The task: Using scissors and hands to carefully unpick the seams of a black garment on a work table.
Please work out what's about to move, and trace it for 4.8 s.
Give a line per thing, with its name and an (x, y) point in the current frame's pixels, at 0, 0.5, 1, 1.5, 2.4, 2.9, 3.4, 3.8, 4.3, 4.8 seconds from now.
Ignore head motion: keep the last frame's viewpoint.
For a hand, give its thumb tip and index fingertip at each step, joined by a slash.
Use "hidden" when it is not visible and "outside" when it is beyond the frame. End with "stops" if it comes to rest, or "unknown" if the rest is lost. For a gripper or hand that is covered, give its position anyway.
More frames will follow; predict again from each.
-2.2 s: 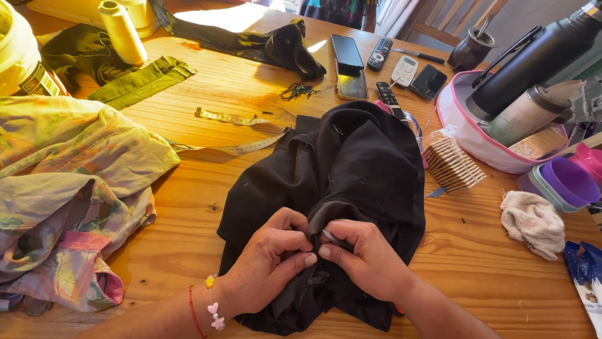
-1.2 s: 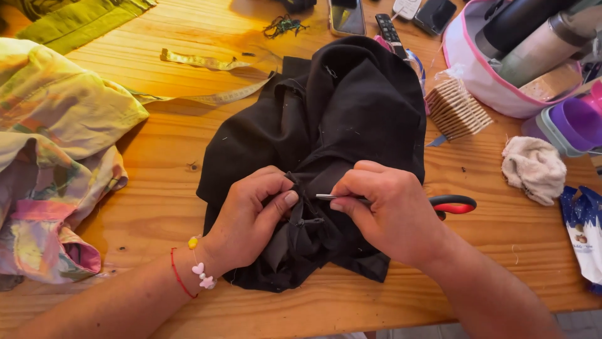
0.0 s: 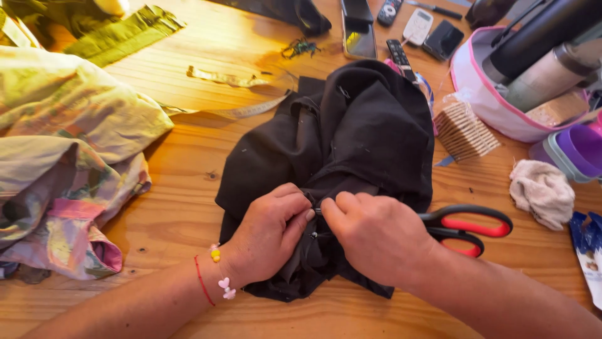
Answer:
red and black scissors: (423, 224) (411, 225) (407, 214) (411, 204) (372, 217) (375, 217) (373, 217) (370, 208) stops
left hand: (313, 209)/(301, 226) (311, 212)/(305, 226) (310, 213)/(302, 226) (309, 217)/(302, 227) (308, 225)/(294, 236) (326, 238)/(303, 238) (319, 227)/(304, 238) (320, 226)/(309, 240) (318, 221)/(309, 237) (320, 229)/(317, 240)
right hand: (348, 224)/(338, 223) (346, 222)/(335, 218) (340, 213)/(344, 223) (338, 199)/(345, 203) (314, 229)/(327, 229) (319, 227)/(325, 226) (324, 221)/(321, 223) (328, 214)/(335, 217) (321, 233)/(333, 224) (327, 222)/(322, 222)

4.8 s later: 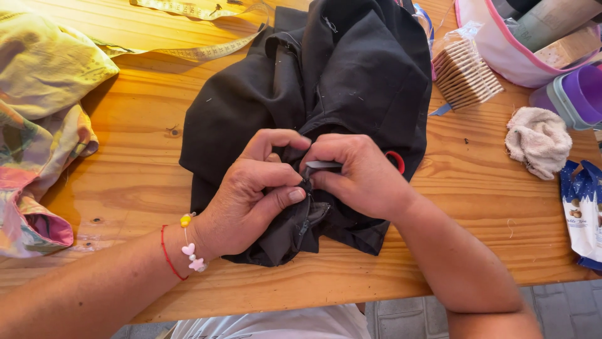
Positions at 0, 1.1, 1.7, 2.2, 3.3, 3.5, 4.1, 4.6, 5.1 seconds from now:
red and black scissors: (362, 165) (421, 179) (428, 175) (430, 175) (421, 184) (413, 180) (371, 180) (365, 180) (364, 180)
right hand: (311, 179)/(305, 180) (326, 182)/(339, 186) (325, 184)/(340, 186) (327, 183)/(348, 189) (335, 185)/(333, 199) (342, 190)/(333, 190) (314, 197)/(322, 196) (312, 192)/(313, 188) (311, 196)/(314, 193)

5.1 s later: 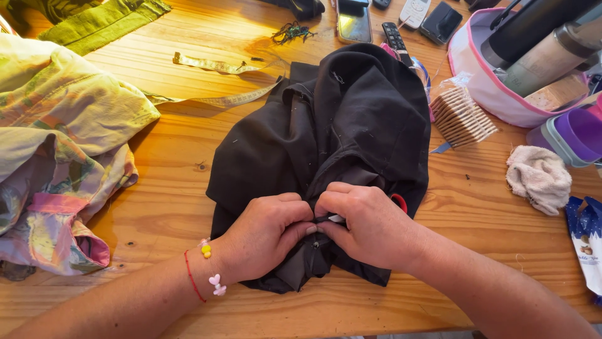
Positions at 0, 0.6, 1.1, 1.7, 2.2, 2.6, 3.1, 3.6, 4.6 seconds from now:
red and black scissors: (369, 211) (369, 211) (368, 210) (371, 209) (363, 198) (368, 200) (420, 216) (422, 217) (391, 209)
right hand: (321, 224)/(323, 222) (321, 226)/(323, 223) (323, 225)/(321, 220) (318, 223)/(319, 221) (318, 208)/(319, 206) (325, 213)/(313, 178) (341, 219)/(346, 226) (334, 223)/(343, 224) (325, 225)/(330, 200)

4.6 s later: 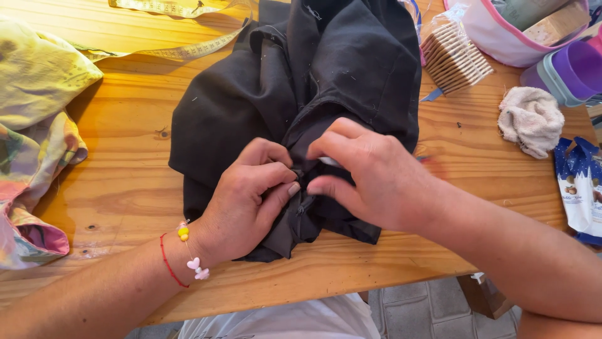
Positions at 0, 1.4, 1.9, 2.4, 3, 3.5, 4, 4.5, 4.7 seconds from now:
red and black scissors: (381, 164) (366, 174) (363, 173) (361, 173) (356, 174) (352, 167) (365, 152) (412, 173) (413, 172)
left hand: (294, 182)/(294, 190) (299, 196)/(290, 207) (301, 190)/(293, 203) (299, 195)/(290, 208) (299, 195)/(282, 210) (300, 194)/(299, 205) (296, 183)/(289, 195) stops
right hand: (309, 187)/(312, 159) (308, 196)/(318, 191) (310, 194)/(312, 191) (308, 197)/(311, 194) (304, 198)/(311, 193) (308, 186)/(301, 182) (345, 155)/(323, 114) (349, 179)/(311, 167) (329, 183)/(334, 190)

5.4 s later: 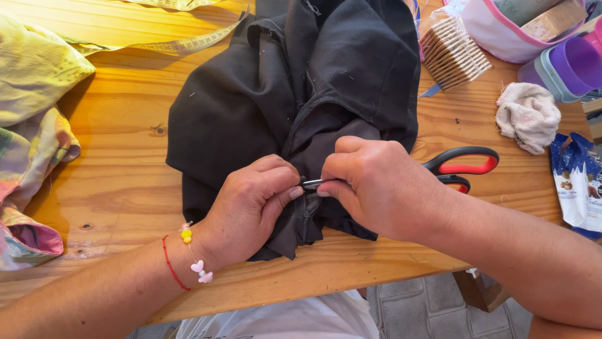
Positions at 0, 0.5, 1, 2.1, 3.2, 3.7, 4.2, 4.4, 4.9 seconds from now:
black garment: (296, 111) (296, 111) (296, 110) (296, 113) (301, 128) (305, 114) (311, 142) (302, 139) (307, 151)
red and black scissors: (414, 175) (416, 175) (418, 184) (370, 177) (358, 194) (384, 182) (504, 136) (473, 159) (401, 212)
left hand: (300, 184)/(293, 198) (299, 185)/(293, 199) (299, 184)/(290, 200) (292, 197)/(270, 214) (312, 296)/(266, 291) (282, 210)/(260, 231) (39, 231)/(27, 168) (165, 190)/(144, 202) (286, 228)/(293, 214)
right hand: (320, 186)/(337, 188) (321, 186)/(345, 188) (341, 189)/(335, 195) (342, 192)/(331, 201) (323, 285)/(342, 284) (348, 169)/(351, 166) (475, 81)/(486, 83) (367, 76)/(381, 65) (330, 219)/(318, 183)

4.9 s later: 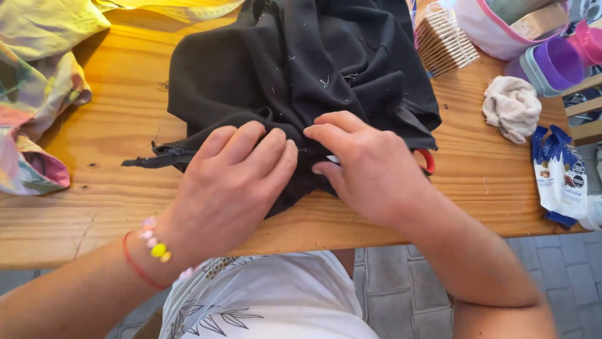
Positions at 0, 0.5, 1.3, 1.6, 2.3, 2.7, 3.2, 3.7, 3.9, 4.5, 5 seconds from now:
black garment: (301, 94) (299, 95) (298, 93) (298, 95) (296, 96) (297, 95) (297, 97) (296, 107) (292, 105) (295, 85) (307, 92)
red and black scissors: (384, 160) (362, 165) (363, 155) (368, 146) (362, 139) (360, 137) (407, 107) (373, 115) (396, 102) (392, 98) (376, 108)
left hand: (278, 157)/(285, 147) (302, 207)/(286, 195) (302, 150)/(291, 167) (298, 156)/(298, 172) (298, 155)/(293, 179) (295, 152)/(285, 174) (315, 141)/(297, 160) (309, 159)/(316, 156) (313, 148)/(310, 157) (327, 115)/(338, 110) (299, 124)/(308, 130)
right hand: (319, 168)/(310, 132) (311, 158)/(318, 154) (307, 158)/(309, 155) (312, 154)/(315, 156) (314, 149)/(316, 153) (316, 147)/(315, 152) (355, 107)/(339, 98) (329, 108)/(319, 103) (357, 98)/(342, 62) (340, 86)/(337, 93) (321, 104)/(322, 94)

